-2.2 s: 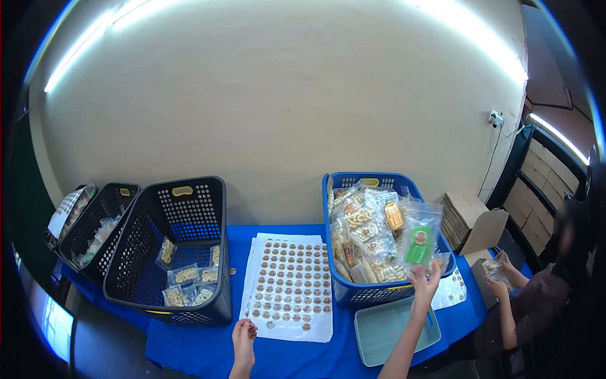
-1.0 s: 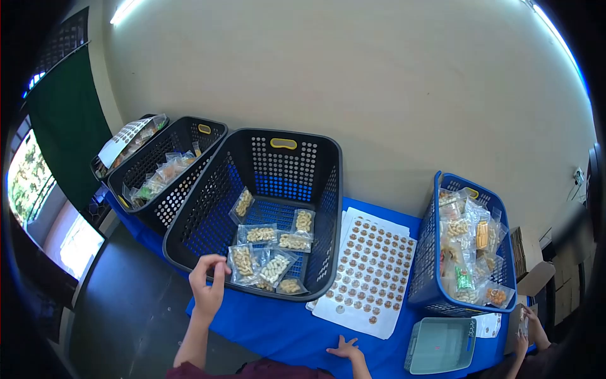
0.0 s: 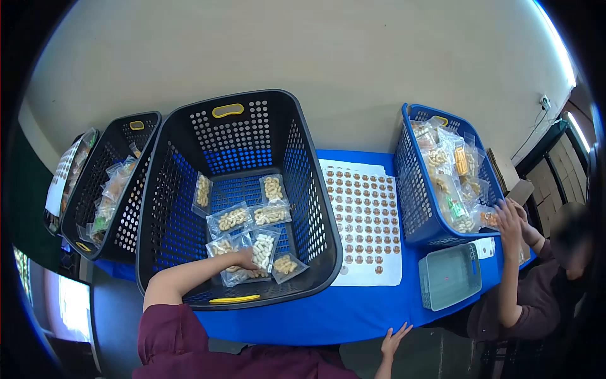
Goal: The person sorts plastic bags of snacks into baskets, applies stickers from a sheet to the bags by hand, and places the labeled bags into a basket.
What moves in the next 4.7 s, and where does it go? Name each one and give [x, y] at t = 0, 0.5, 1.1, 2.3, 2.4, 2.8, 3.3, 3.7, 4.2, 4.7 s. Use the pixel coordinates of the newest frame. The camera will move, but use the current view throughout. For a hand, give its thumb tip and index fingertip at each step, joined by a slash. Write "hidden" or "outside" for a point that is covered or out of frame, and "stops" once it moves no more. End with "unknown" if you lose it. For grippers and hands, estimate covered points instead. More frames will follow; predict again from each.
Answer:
clear bag of white oblong snacks: [262, 250] [279, 250] [302, 231] [275, 237] [277, 238] [277, 239] [391, 249] [438, 264] [435, 263] [430, 258]
round brown sticker: [379, 270] [379, 270] [379, 270] [390, 270] [395, 271] [424, 268] [453, 266] [463, 266] [436, 269] [429, 265]
left hand: [257, 269]/[251, 249] [277, 249]/[271, 251] [279, 257]/[282, 235] [284, 257]/[272, 246] [286, 257]/[274, 246] [285, 263]/[271, 250] [396, 281]/[384, 266] [440, 288]/[432, 270] [431, 275]/[424, 265] [430, 269]/[422, 260]
right hand: [392, 328]/[407, 322] [385, 323]/[401, 316] [373, 272]/[387, 259] [386, 274]/[389, 265] [391, 273]/[394, 265] [428, 269]/[427, 263] [460, 269]/[458, 261] [472, 270]/[471, 253] [445, 273]/[450, 256] [437, 267]/[445, 252]

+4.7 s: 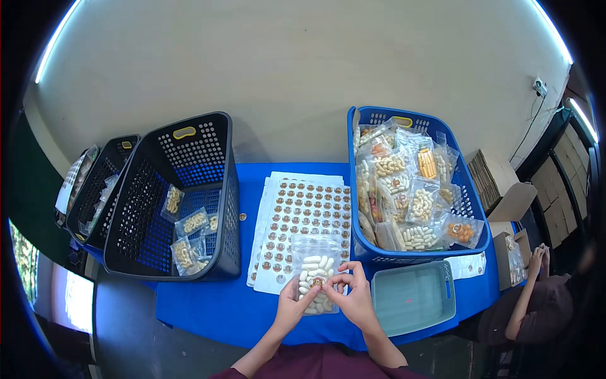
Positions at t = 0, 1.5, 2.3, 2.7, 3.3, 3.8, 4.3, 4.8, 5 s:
clear bag of white oblong snacks: [316, 276] [324, 282] [346, 287] [334, 273] [340, 267] [333, 284] [341, 284] [342, 302] [329, 307]
round brown sticker: [317, 283] [324, 290] [344, 294] [333, 280] [339, 275] [331, 291] [338, 292] [340, 308] [326, 313]
left hand: [318, 288]/[315, 277] [318, 294]/[319, 283] [344, 300]/[343, 288] [334, 282]/[332, 272] [334, 281]/[334, 274] [324, 291]/[324, 285] [332, 298]/[333, 290] [334, 320]/[334, 304] [317, 310]/[318, 304]
right hand: [326, 287]/[341, 272] [328, 287]/[327, 282] [350, 290]/[350, 278] [341, 287]/[341, 278] [343, 277]/[341, 268] [337, 289]/[335, 279] [341, 298]/[339, 287] [345, 305]/[341, 297] [332, 312]/[330, 302]

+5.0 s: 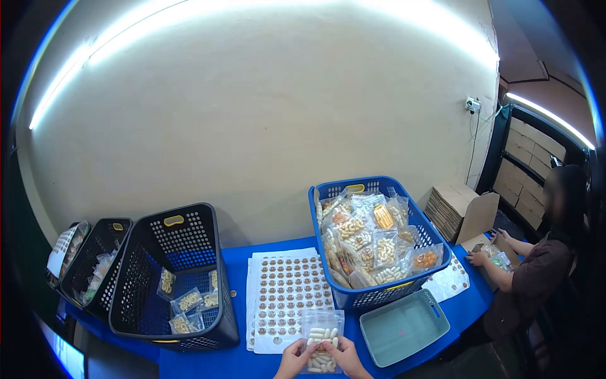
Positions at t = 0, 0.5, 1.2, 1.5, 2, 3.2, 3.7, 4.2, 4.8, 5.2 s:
clear bag of white oblong snacks: [322, 342] [301, 350] [281, 368] [275, 362] [331, 360] [362, 340] [322, 316] [374, 328] [390, 288] [410, 246]
round brown sticker: [321, 348] hidden hidden hidden hidden hidden hidden [398, 320] [411, 288] [420, 250]
left hand: [313, 346]/[313, 344] [277, 339]/[283, 341] [269, 355]/[270, 356] [260, 347]/[262, 351] [335, 342]/[337, 345] [374, 319]/[373, 321] [336, 280]/[342, 284] [372, 296]/[380, 287] [331, 335]/[334, 327] [323, 347]/[325, 342]
right hand: [324, 343]/[321, 338] [295, 363]/[300, 349] [289, 373]/[296, 378] [291, 368]/[299, 372] [360, 351]/[352, 345] [386, 326]/[390, 324] [401, 331]/[397, 334] [407, 324]/[400, 319] [432, 292]/[426, 288] [422, 265]/[419, 260]

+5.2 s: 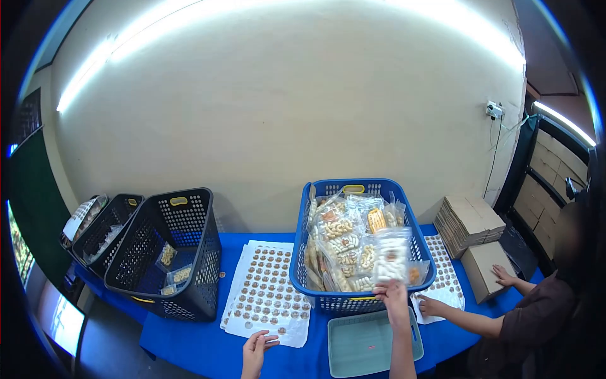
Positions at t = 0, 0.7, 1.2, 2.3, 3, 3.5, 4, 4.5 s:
clear bag of white oblong snacks: [392, 258] [367, 253] [367, 253] hidden hidden hidden hidden hidden
black basket with a few snack bags: [168, 254] [168, 254] [168, 254] [168, 254] [169, 272] [166, 287] [145, 325] [133, 337]
left hand: [262, 337]/[268, 333] [172, 293]/[175, 288] [160, 286]/[164, 287] [132, 291]/[130, 289] [108, 319]/[99, 309] [118, 359]/[107, 349] outside outside
right hand: [388, 282]/[389, 276] [355, 336]/[358, 336] [300, 341]/[297, 333] [180, 314]/[182, 308] [198, 332]/[201, 309] [214, 352]/[213, 331] [198, 359]/[188, 337] [150, 334]/[143, 316]

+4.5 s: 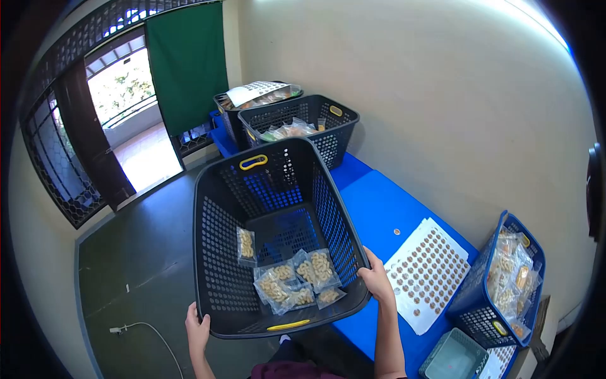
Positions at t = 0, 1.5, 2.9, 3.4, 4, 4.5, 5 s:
black basket with a few snack bags: [277, 243] [223, 208] [217, 164] [222, 162] [224, 159] [232, 158] [260, 156]
black basket with many colorful snack bags: [299, 130] [299, 130] [299, 130] [299, 130] [303, 133] [352, 164] [378, 193]
left hand: [207, 318]/[200, 303] [243, 249]/[249, 239] [221, 186]/[229, 179] [233, 183]/[240, 178] [242, 174]/[245, 172] [268, 161]/[265, 164] [296, 169]/[297, 170]
right hand: [361, 272]/[358, 248] [267, 196]/[262, 182] [244, 143]/[247, 137] [309, 136]/[310, 142] [332, 127]/[334, 129] [397, 183]/[398, 184] [425, 230]/[424, 228]

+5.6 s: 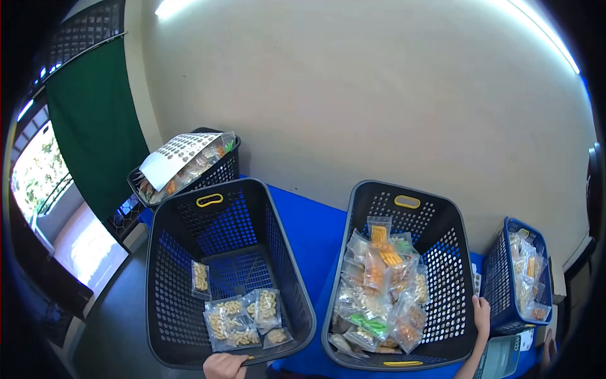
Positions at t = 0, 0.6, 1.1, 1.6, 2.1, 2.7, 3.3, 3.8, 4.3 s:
black basket with a few snack bags: [228, 275] [259, 222] [266, 213] [272, 207] stops
left hand: [247, 365]/[245, 359] [243, 286]/[231, 279] [218, 244]/[212, 246] [221, 263]/[222, 259] [313, 317]/[306, 294] [324, 327]/[314, 304] [330, 328]/[315, 306] [349, 304]/[335, 287] [404, 311]/[403, 286]
right hand: [476, 297]/[475, 303] [474, 296]/[471, 307] [467, 296]/[463, 304] [434, 354]/[442, 348] [421, 376]/[429, 369] [433, 367]/[444, 358] [438, 369]/[446, 359] [446, 362]/[451, 356] [457, 350]/[459, 345]

